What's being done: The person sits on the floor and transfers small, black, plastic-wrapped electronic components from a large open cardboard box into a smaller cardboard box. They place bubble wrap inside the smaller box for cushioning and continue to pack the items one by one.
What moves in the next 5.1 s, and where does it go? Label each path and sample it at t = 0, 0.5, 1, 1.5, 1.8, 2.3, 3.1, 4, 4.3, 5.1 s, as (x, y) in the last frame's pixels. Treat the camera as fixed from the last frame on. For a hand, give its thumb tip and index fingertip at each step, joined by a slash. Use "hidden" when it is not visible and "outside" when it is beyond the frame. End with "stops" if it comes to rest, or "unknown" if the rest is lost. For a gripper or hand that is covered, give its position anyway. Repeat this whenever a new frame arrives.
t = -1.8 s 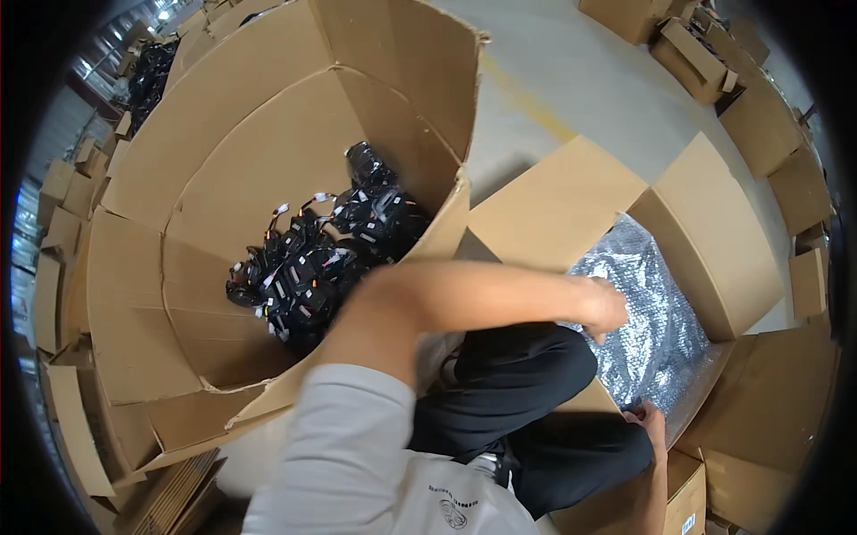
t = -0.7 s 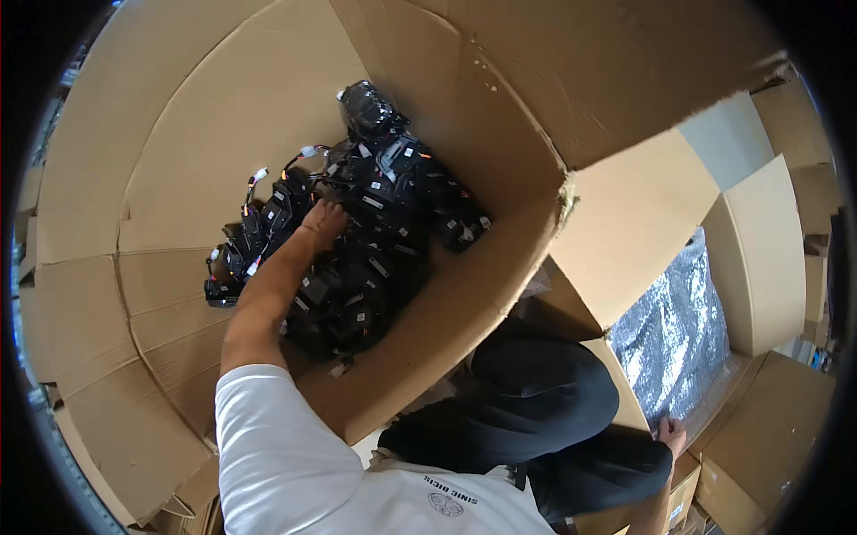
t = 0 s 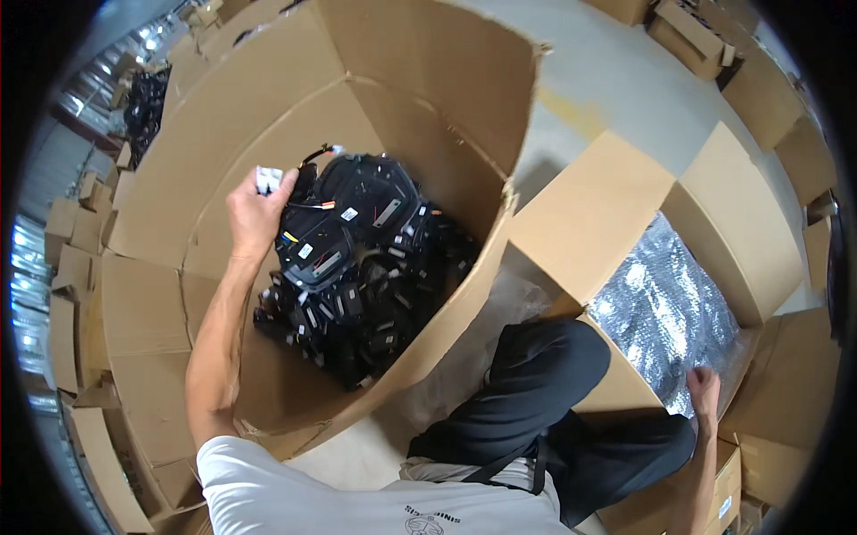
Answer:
black plastic-wrapped component: (374, 201) hidden (806, 308) (690, 249) (681, 268) (681, 268) (665, 283) (672, 228) stops
black plastic-wrapped component: hidden (683, 187) (672, 347) (690, 344) (696, 340) (692, 342) (656, 250) (688, 257) (705, 260) (711, 265)
black plastic-wrapped component: (315, 251) (631, 319) (644, 368) (668, 354) (672, 345) (666, 347) (656, 301) (676, 320) (692, 307) (687, 289)
left hand: (293, 174)/(280, 183) (699, 143)/(681, 148) (680, 323)/(665, 314) (685, 327)/(669, 320) (687, 333)/(670, 322) (693, 332)/(670, 322) (648, 202)/(621, 207) (665, 206)/(657, 225) (682, 226)/(673, 249) (679, 231)/(672, 252)
right hand: (690, 372)/(690, 377) (704, 334)/(745, 289) (794, 295)/(783, 280) (669, 237)/(658, 243) (666, 241)/(674, 249) (665, 230)/(673, 220) (650, 288)/(655, 260) (694, 287)/(681, 256) (722, 285)/(708, 261) (720, 269)/(708, 264)

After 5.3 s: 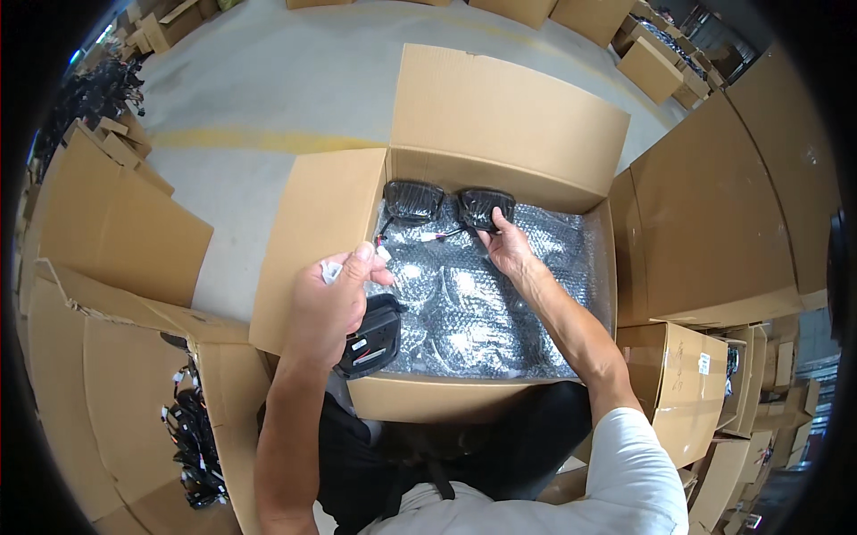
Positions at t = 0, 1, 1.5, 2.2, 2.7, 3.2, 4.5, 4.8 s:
black plastic-wrapped component: (371, 337) (464, 305) (531, 219) stops
black plastic-wrapped component: hidden hidden hidden hidden (193, 410) (144, 401) (512, 312) (549, 320)
left hand: (363, 245)/(380, 268) (536, 423)/(542, 392) (516, 401)/(510, 374) (209, 430)/(193, 415) (208, 420)/(190, 409) (137, 402)/(131, 392) (134, 420)/(137, 417) (194, 446)/(177, 451)
right hand: (495, 206)/(484, 208) (488, 295)/(477, 301) (538, 213)/(525, 219) (572, 302)/(573, 306) (564, 323)/(568, 329) (540, 307)/(542, 297) (557, 307)/(519, 281) (577, 304)/(552, 285)

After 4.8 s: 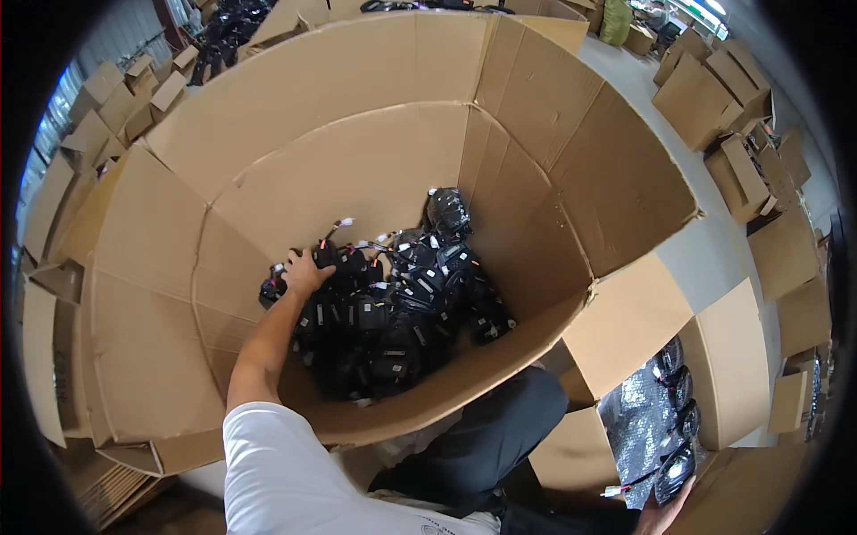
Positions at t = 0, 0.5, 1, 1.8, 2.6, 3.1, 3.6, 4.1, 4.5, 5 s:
black plastic-wrapped component: (674, 473) (689, 466) (690, 450) stops
black plastic-wrapped component: hidden hidden (322, 185) (700, 404) (632, 373) (645, 381) stops
black plastic-wrapped component: hidden (291, 243) (310, 138) (709, 340) (684, 333) (651, 431) (652, 417) stops
left hand: (325, 269)/(301, 249) (304, 263)/(290, 248) (305, 161)/(312, 160) (713, 347)/(719, 329) (684, 314)/(689, 316) (676, 402)/(664, 399) (656, 394)/(649, 389) (449, 256)/(446, 244) (453, 241)/(457, 223) (439, 238)/(444, 223)
right hand: (694, 475)/(685, 459) (707, 474)/(701, 467) (695, 452)/(698, 457) (701, 431)/(708, 408) (638, 382)/(628, 387) (663, 445)/(667, 408) (659, 421)/(647, 428) (666, 428)/(660, 433) (657, 438)/(658, 438) (654, 440)/(661, 438)

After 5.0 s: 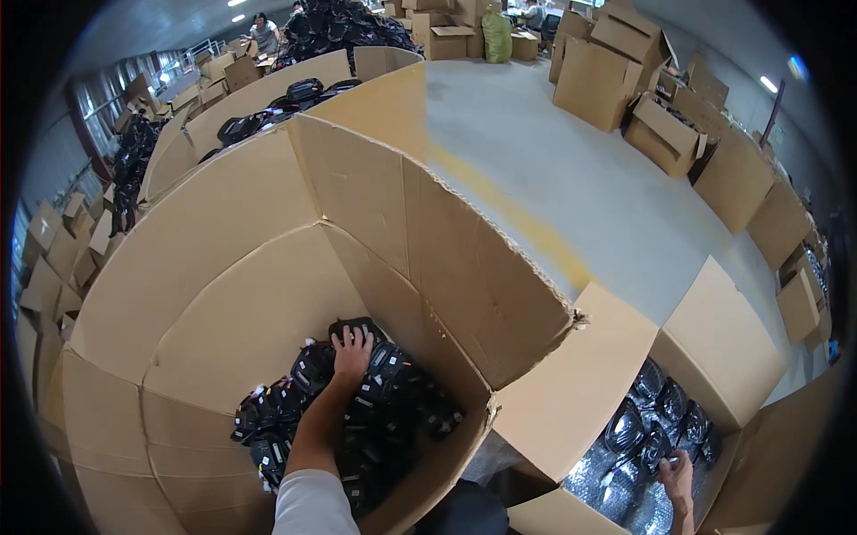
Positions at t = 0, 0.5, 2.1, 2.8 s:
black plastic-wrapped component: (354, 333) (354, 332) (674, 479) (686, 492)
left hand: (368, 349)/(369, 332) (360, 344)/(345, 327) (687, 456)/(684, 454) (640, 517)/(653, 496)
right hand: (665, 463)/(672, 456) (663, 467)/(670, 461) (694, 480)/(683, 473) (689, 498)/(703, 480)

